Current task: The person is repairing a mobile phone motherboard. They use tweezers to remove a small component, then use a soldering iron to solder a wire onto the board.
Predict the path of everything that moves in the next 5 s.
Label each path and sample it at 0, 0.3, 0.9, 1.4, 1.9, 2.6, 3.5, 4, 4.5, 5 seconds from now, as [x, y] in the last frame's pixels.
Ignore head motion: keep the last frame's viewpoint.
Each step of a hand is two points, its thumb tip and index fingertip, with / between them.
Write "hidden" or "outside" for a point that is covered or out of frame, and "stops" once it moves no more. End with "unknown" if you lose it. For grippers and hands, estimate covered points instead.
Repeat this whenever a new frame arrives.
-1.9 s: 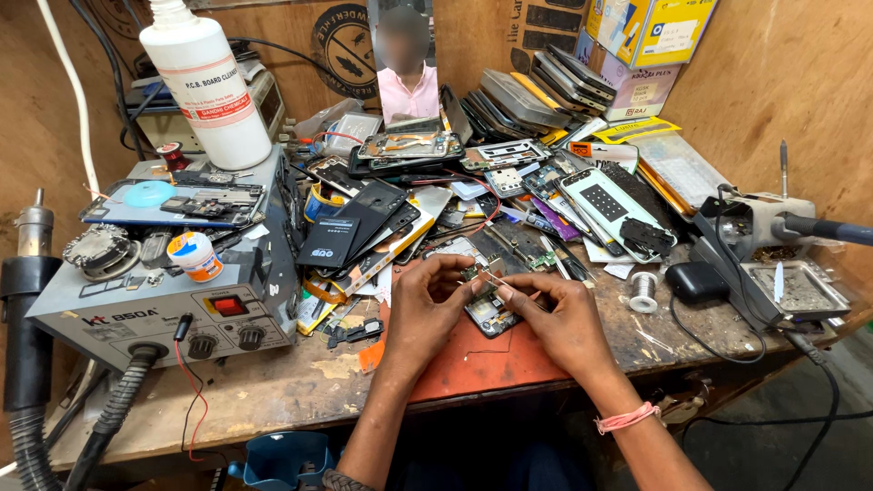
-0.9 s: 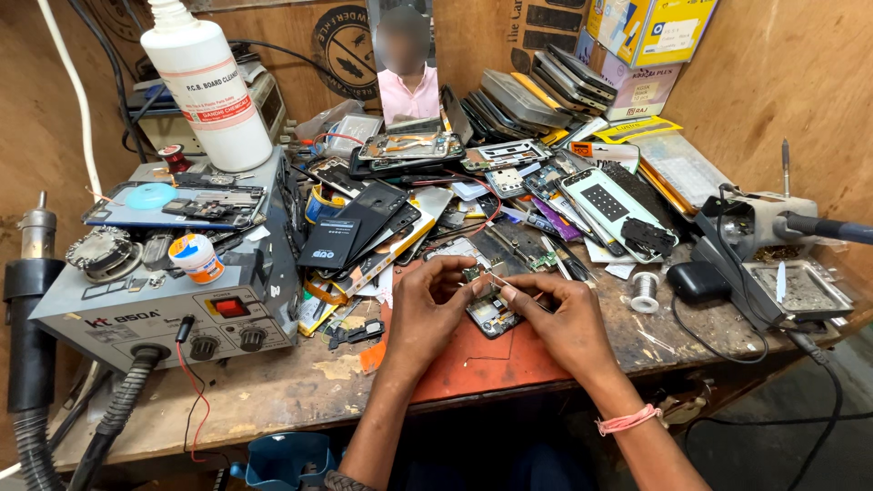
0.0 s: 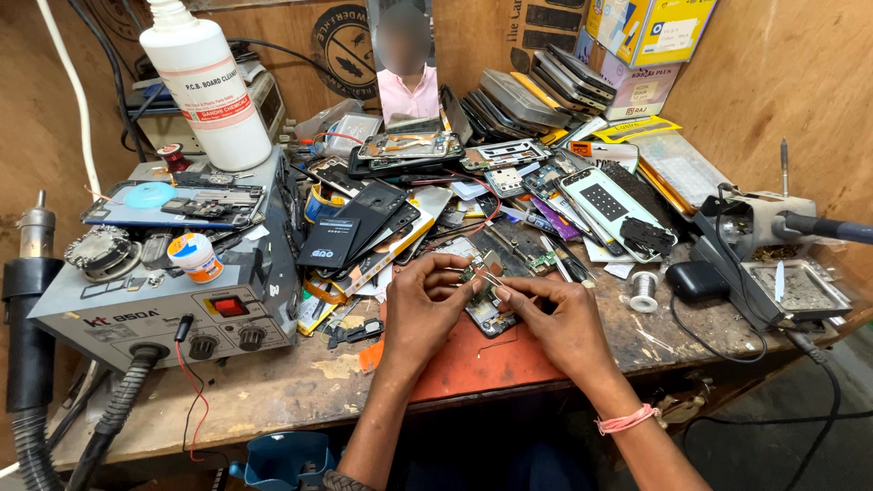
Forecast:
green phone motherboard: [480, 274] [481, 274] [482, 275] [482, 276] [483, 276] [485, 278] [497, 287] [499, 288] stops
metal tweezers: [514, 291] [514, 291] [514, 291] [515, 291] [515, 291] [518, 291] [538, 282] stops
left hand: [480, 285]/[465, 266] [481, 285]/[468, 266] [482, 285]/[469, 267] [483, 286]/[468, 269] [482, 286]/[469, 268] [484, 287]/[471, 269] [489, 285]/[484, 269] [485, 288]/[479, 274] stops
right hand: [503, 294]/[501, 281] [500, 295]/[500, 282] [505, 294]/[503, 281] [508, 293]/[504, 278] [507, 294]/[505, 280] [511, 291]/[508, 279] [505, 294]/[512, 291] [504, 296]/[510, 292] [504, 294]/[518, 299] [504, 294]/[512, 295]

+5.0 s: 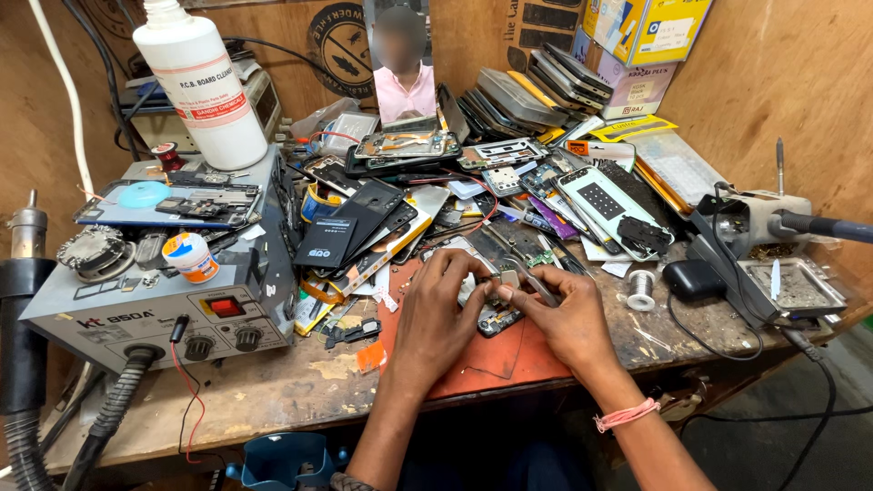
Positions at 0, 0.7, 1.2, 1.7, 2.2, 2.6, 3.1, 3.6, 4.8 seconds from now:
green phone motherboard: [502, 284] [508, 277] [506, 278] [499, 280] [485, 270] [475, 270] [471, 264] stops
metal tweezers: [536, 284] [544, 278] [541, 280] [538, 279] [537, 272] [525, 284] [529, 279] [526, 290] [516, 296]
left hand: [489, 286]/[477, 274] [439, 262]/[436, 253] [443, 269]/[441, 256] [488, 286]/[482, 262] [471, 272]/[468, 260] [465, 268]/[460, 257] [463, 265]/[455, 253] [455, 262]/[451, 252] [460, 267]/[451, 260]
right hand: [503, 293]/[511, 293] [515, 281]/[520, 281] [514, 283]/[516, 275] [515, 284]/[515, 270] [529, 274]/[523, 260] [518, 282]/[511, 277] [518, 282]/[517, 266] [510, 291]/[511, 278] [500, 301]/[500, 285]

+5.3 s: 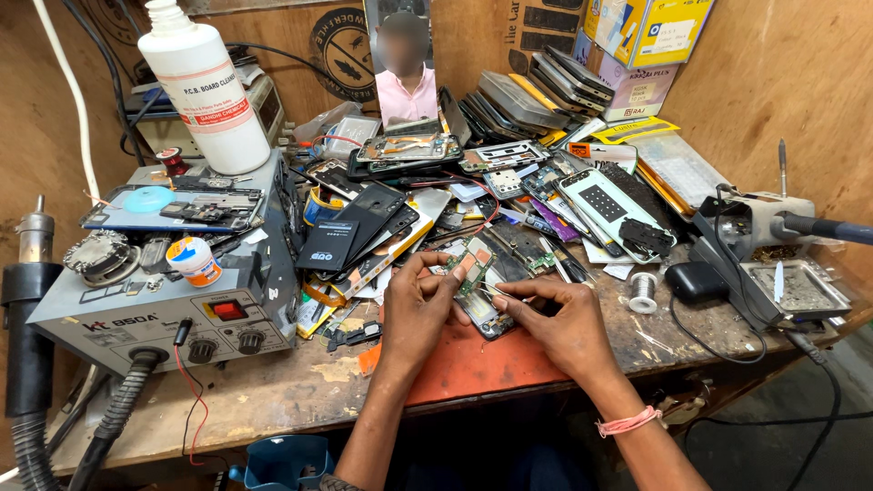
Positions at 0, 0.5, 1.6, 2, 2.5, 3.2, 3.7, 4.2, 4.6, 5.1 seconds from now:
metal tweezers: [517, 299] [517, 301] [514, 306] [514, 306] [520, 295] [520, 304] [564, 261] [559, 255] stops
red and black clip leads: [487, 210] [487, 210] [487, 210] [487, 210] [487, 210] [487, 210] [487, 210] [487, 210] [475, 184] [485, 198]
left hand: [460, 271]/[453, 264] [463, 271]/[454, 263] [466, 275]/[457, 265] [466, 276]/[457, 266] [466, 274]/[454, 266] [461, 272]/[452, 258] [462, 280]/[457, 260] [461, 280]/[453, 259] [461, 280]/[450, 259] [451, 274]/[439, 252]
right hand: [501, 305]/[501, 286] [503, 304]/[501, 288] [495, 311]/[493, 296] [496, 310]/[494, 297] [504, 298]/[504, 286] [500, 300]/[502, 284] [551, 261]/[553, 249] [514, 222]/[485, 204] [496, 183]/[491, 178] [507, 179]/[496, 176]

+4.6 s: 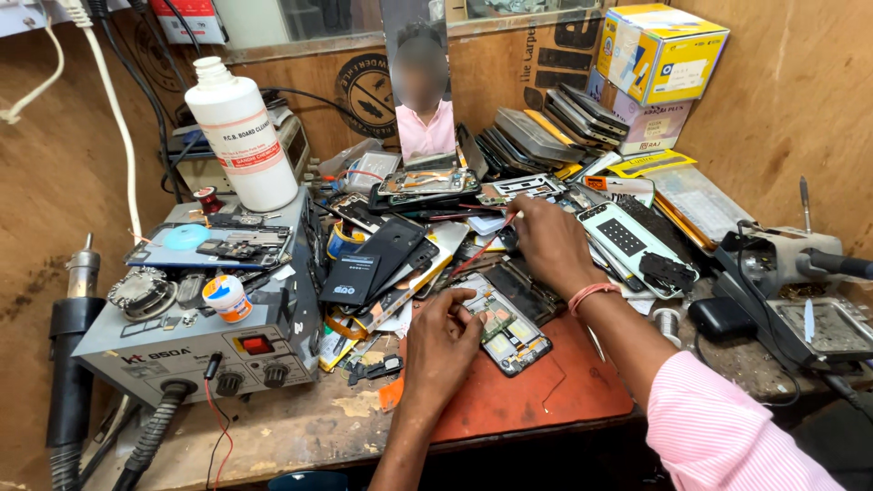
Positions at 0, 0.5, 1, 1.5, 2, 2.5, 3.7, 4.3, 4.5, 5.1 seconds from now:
green phone motherboard: [488, 315] [491, 314] [507, 327] stops
red and black clip leads: [499, 229] [509, 242] [510, 271] [507, 287] [504, 285] [527, 301] [527, 292] [514, 292] stops
left hand: [482, 317]/[472, 295] [473, 310]/[460, 288] [468, 317]/[453, 282] [479, 318]/[481, 289] [499, 314]/[485, 283] [494, 322]/[511, 303] [502, 313]/[499, 309] [498, 315]/[495, 300] [496, 315]/[490, 302] [485, 315]/[481, 304]
right hand: [516, 221]/[511, 216] [526, 217]/[515, 213] [511, 275]/[501, 269] [537, 265]/[531, 251] [516, 279]/[517, 261] [516, 316]/[513, 302] [527, 305]/[521, 301] [519, 318]/[515, 303] [519, 320]/[516, 309] [520, 322]/[518, 312]

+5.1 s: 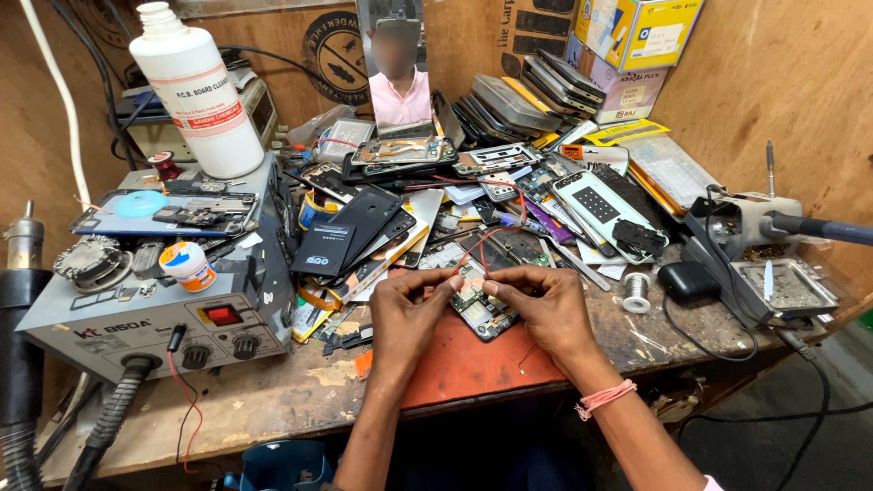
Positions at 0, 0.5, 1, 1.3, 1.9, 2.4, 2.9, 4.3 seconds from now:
red and black clip leads: [476, 248] [468, 245] [470, 242] [470, 244] [467, 244] [470, 245] [473, 246] [451, 243]
right hand: [491, 288]/[490, 278] [491, 289]/[489, 281] [498, 285]/[498, 276] [495, 287]/[495, 278] [494, 288]/[493, 278] [491, 292]/[490, 283] [490, 290]/[490, 282] [456, 273]/[456, 266]

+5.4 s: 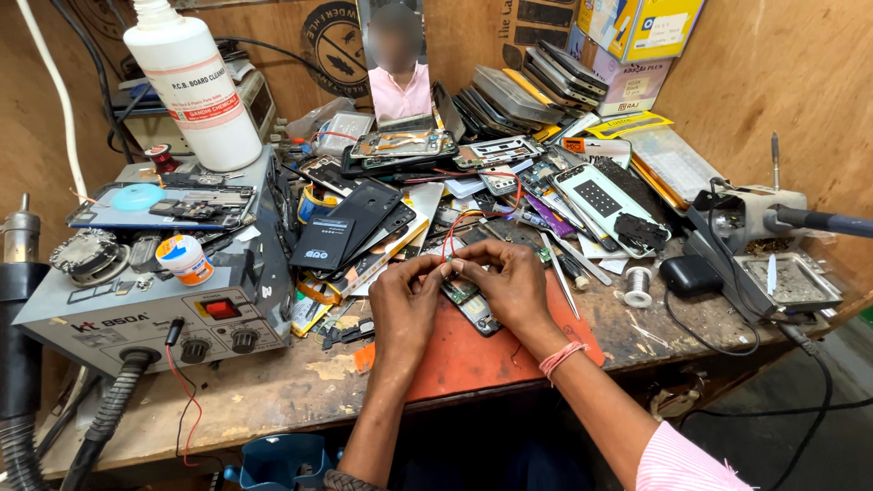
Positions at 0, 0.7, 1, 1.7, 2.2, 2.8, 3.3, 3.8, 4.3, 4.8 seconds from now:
green phone motherboard: [458, 288] [453, 284] [453, 284] [453, 284] [453, 284] [453, 284] [453, 284] [453, 284] [453, 284] [459, 269]
red and black clip leads: [452, 235] [450, 234] [449, 233] [448, 231] [448, 230] [448, 227] [448, 227] [447, 227] [449, 222] [482, 214]
left hand: [445, 267]/[442, 260] [443, 263]/[438, 254] [442, 264]/[439, 259] [440, 266]/[438, 259] [440, 264]/[437, 259] [442, 261]/[438, 259] [443, 261]/[437, 257] [442, 262]/[438, 259] [439, 257]/[431, 250] [461, 277]/[434, 267]
right hand: [454, 263]/[454, 257] [451, 263]/[454, 258] [451, 262]/[454, 257] [449, 261]/[454, 257] [450, 261]/[454, 255] [451, 260]/[455, 254] [451, 260]/[455, 254] [450, 260]/[454, 255] [456, 251]/[460, 242] [489, 231]/[491, 227]

